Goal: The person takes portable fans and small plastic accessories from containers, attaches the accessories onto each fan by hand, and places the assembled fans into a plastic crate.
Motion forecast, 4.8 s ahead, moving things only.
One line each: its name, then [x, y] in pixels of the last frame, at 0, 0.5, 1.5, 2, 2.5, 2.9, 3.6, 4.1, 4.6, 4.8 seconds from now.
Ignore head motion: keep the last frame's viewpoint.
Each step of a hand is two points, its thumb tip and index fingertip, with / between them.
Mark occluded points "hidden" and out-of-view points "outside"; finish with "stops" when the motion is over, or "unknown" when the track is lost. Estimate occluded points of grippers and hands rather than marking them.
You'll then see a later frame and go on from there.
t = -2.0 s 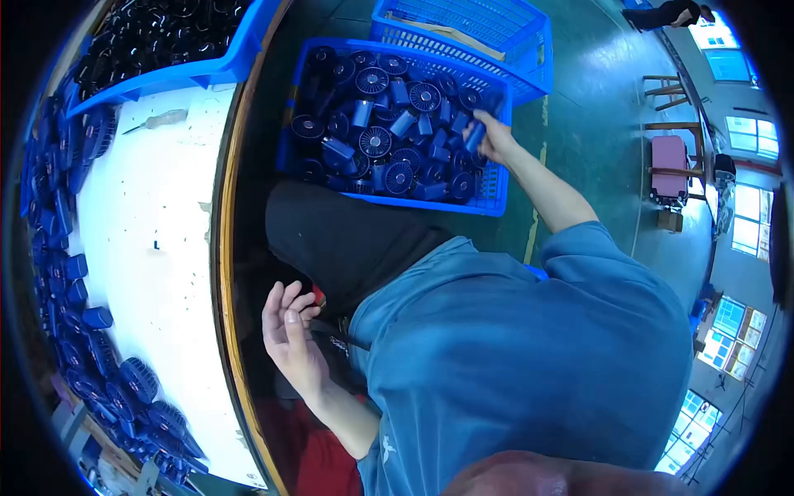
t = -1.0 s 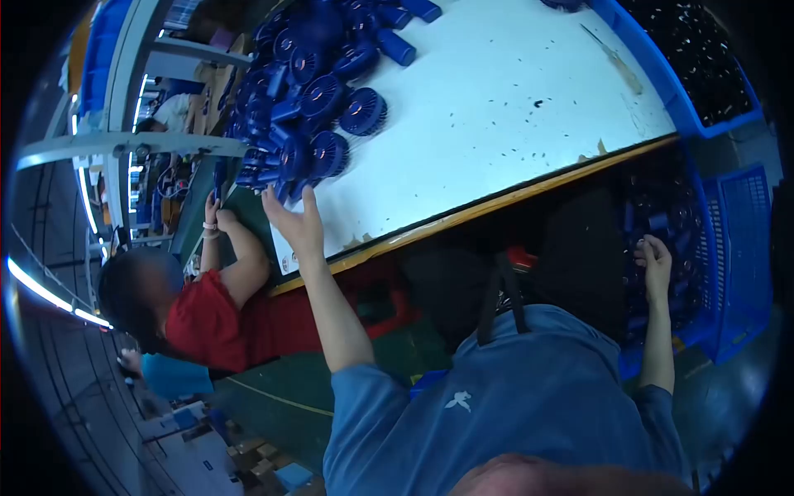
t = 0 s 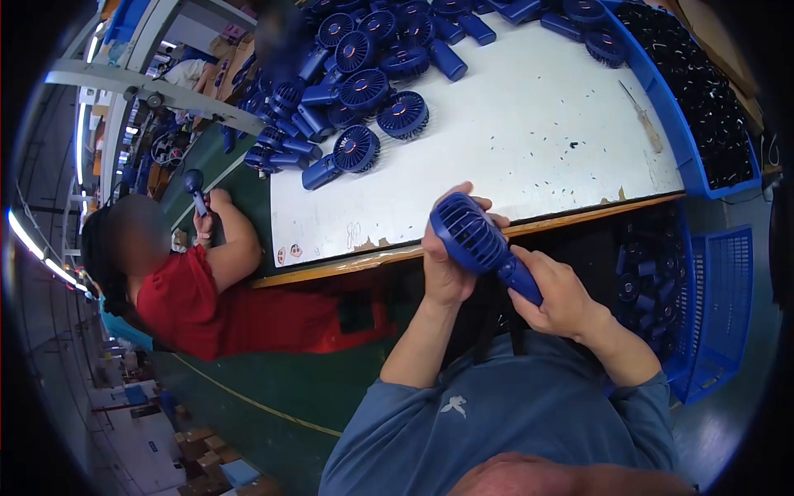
blue portable fan: [484, 246] [505, 213] [455, 213] [452, 211] [457, 210] [463, 212] [475, 210] [484, 208] stops
left hand: [424, 245]/[469, 185] [521, 269]/[541, 224] [497, 268]/[500, 254] [496, 263]/[498, 248] [504, 252]/[506, 234] [510, 248]/[508, 230] unknown
right hand: [517, 292]/[517, 246] [526, 266]/[518, 238] [699, 77]/[692, 70] [701, 75]/[691, 66] [710, 58]/[704, 47] [708, 73]/[701, 61] [710, 76]/[705, 65] [708, 70]/[702, 60] stops

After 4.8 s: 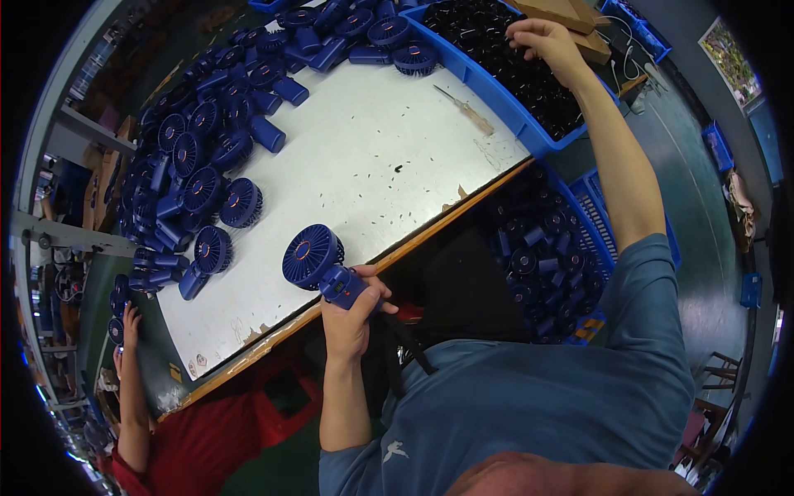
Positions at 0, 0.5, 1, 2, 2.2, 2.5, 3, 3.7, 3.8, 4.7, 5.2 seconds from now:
blue portable fan: [324, 266] [327, 262] [327, 263] [322, 268] [326, 269] [319, 279] [339, 280] [506, 240] [534, 225] hidden hidden
blue portable fan: [207, 258] [207, 258] [207, 258] [207, 258] [207, 258] [207, 258] [207, 258] [207, 258] [207, 258] [397, 278] [376, 260]
small black plastic accessory: [512, 42] [512, 45] [519, 52] [486, 60] [375, 266] [377, 290] [348, 294] hidden hidden hidden hidden
right hand: [517, 35]/[508, 31] [512, 43]/[505, 37] [522, 55]/[515, 44] [493, 63]/[486, 54] [400, 265]/[376, 254] [387, 292]/[379, 282] [368, 308]/[341, 280] [479, 273]/[479, 239] [518, 250]/[518, 235] [430, 324]/[418, 286] [421, 302]/[419, 266]

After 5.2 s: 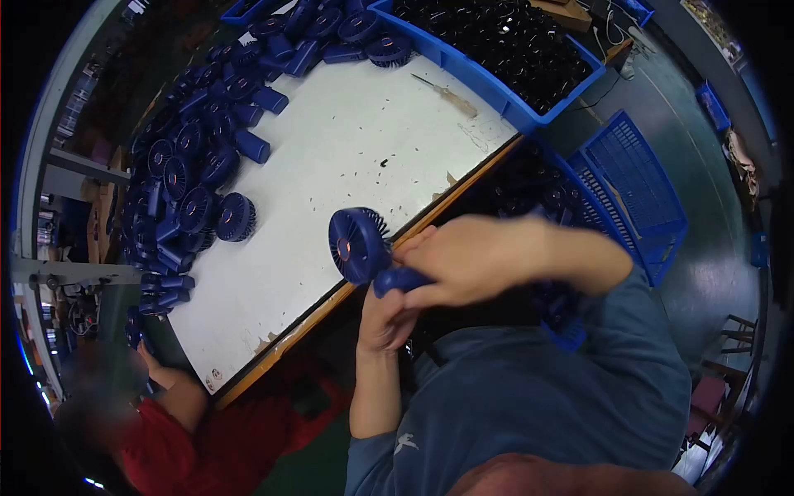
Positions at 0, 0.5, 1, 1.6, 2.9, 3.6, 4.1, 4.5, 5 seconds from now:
blue portable fan: [373, 257] [326, 283] [320, 279] [352, 275] hidden hidden hidden hidden hidden
blue portable fan: hidden hidden hidden hidden [220, 315] [350, 264] [330, 276] [318, 274] [317, 275]
small black plastic accessory: hidden [479, 33] [381, 285] [353, 288] hidden hidden hidden hidden hidden
small black plastic accessory: hidden hidden hidden hidden hidden hidden hidden [473, 22] [360, 267]
left hand: [394, 292]/[417, 243] [396, 296]/[385, 278] [382, 282]/[369, 269] [340, 289]/[368, 261] [240, 319]/[226, 305] [358, 304]/[389, 236] [381, 307]/[376, 284] [367, 288]/[362, 268] [364, 275]/[354, 253]
right hand: [414, 298]/[410, 260] [482, 35]/[479, 29] [393, 286]/[387, 283] [385, 314]/[349, 278] [468, 255]/[460, 235] [394, 304]/[400, 272] [461, 35]/[459, 20] [475, 11]/[470, 8] [391, 278]/[365, 257]

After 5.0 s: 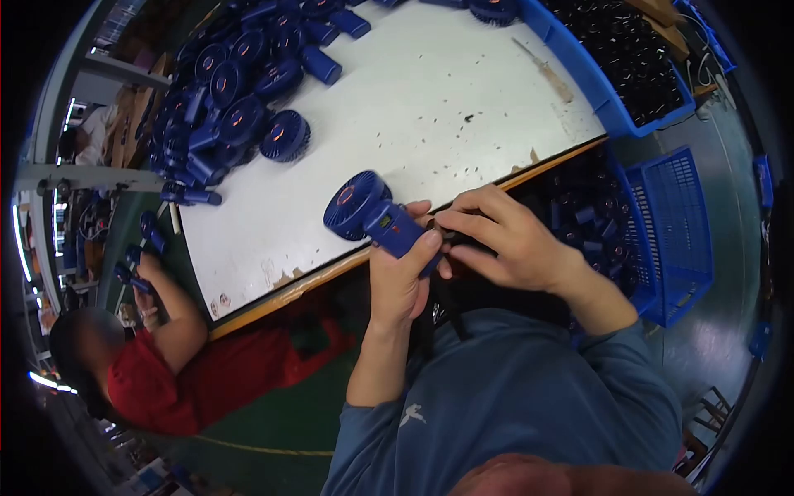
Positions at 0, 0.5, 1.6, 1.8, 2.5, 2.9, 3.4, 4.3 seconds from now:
blue portable fan: [378, 221] [404, 228] [599, 213] hidden hidden hidden hidden hidden
blue portable fan: [191, 196] [191, 196] [191, 196] [192, 198] [312, 264] [562, 260] [523, 232] [465, 233]
small black plastic accessory: [435, 224] [407, 231] hidden hidden hidden hidden hidden hidden
left hand: [434, 234]/[425, 206] [431, 261]/[453, 235] [195, 188]/[191, 195] [201, 207]/[185, 189] [238, 304]/[242, 230] [487, 297]/[447, 214] [435, 212]/[501, 200] [467, 307]/[473, 255]
right hand: [463, 245]/[446, 216] [433, 241]/[414, 217] [580, 235]/[583, 220] [596, 246]/[604, 243] [593, 249]/[603, 248] [546, 258]/[543, 232] [475, 292]/[487, 264] [620, 25]/[617, 25]

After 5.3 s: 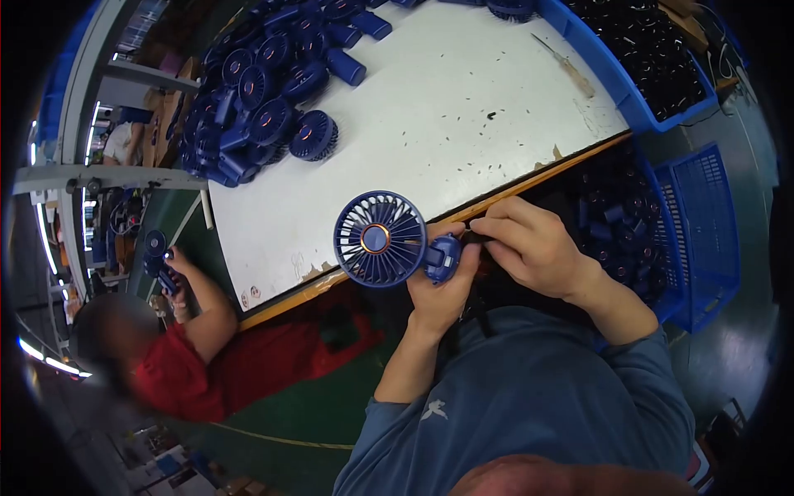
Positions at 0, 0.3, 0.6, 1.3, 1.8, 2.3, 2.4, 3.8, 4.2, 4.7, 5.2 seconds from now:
blue portable fan: [398, 246] [401, 228] [448, 235] [462, 235] [463, 221] [534, 228] [590, 218] hidden hidden hidden hidden
blue portable fan: hidden hidden hidden hidden hidden hidden hidden [509, 256] [503, 250] [514, 220] [472, 220]
small black plastic accessory: [471, 232] [472, 242] [442, 239] [456, 233] [466, 240] [546, 256] hidden hidden hidden hidden hidden
left hand: [469, 246]/[452, 228] [470, 246]/[461, 229] [466, 271]/[494, 252] [423, 247]/[496, 219] [441, 224]/[486, 204] [528, 281]/[475, 177] [414, 197]/[347, 151] [425, 247]/[492, 215] [459, 232]/[459, 199] [515, 279]/[541, 202] [509, 258]/[509, 209]
right hand: [491, 242]/[478, 224] [485, 254]/[478, 240] [469, 251]/[449, 225] [481, 249]/[464, 219] [482, 273]/[466, 221] [535, 290]/[507, 251] [564, 258]/[558, 221] [588, 225]/[552, 232] [534, 296]/[522, 271] [508, 279]/[520, 248] [625, 27]/[615, 10]

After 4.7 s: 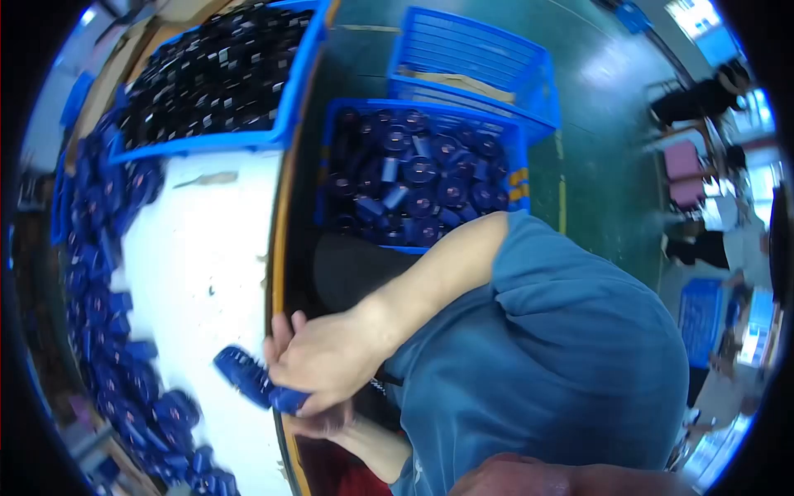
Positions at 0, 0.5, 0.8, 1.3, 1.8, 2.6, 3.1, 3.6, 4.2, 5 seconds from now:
blue portable fan: [261, 383] [251, 406] [249, 413] [250, 399] [260, 381] [294, 317] [381, 247] [444, 199] [485, 174] hidden
small black plastic accessory: hidden hidden [143, 125] [267, 374] hidden hidden [364, 261] hidden hidden hidden
left hand: [289, 429]/[267, 338] [290, 401]/[260, 367] [286, 400]/[259, 375] [265, 387]/[250, 366] [245, 413]/[260, 362] [328, 350]/[311, 339] [386, 312]/[370, 293] [442, 293]/[421, 268] [266, 410]/[251, 397] [233, 452]/[217, 450]
right hand: [308, 409]/[297, 374] [177, 111]/[163, 110] [172, 113]/[165, 110] [280, 373]/[252, 372] [278, 410]/[265, 394] [328, 355]/[300, 337] [366, 257]/[344, 282] [437, 196]/[419, 214] [479, 181]/[490, 172] [400, 214]/[400, 209]

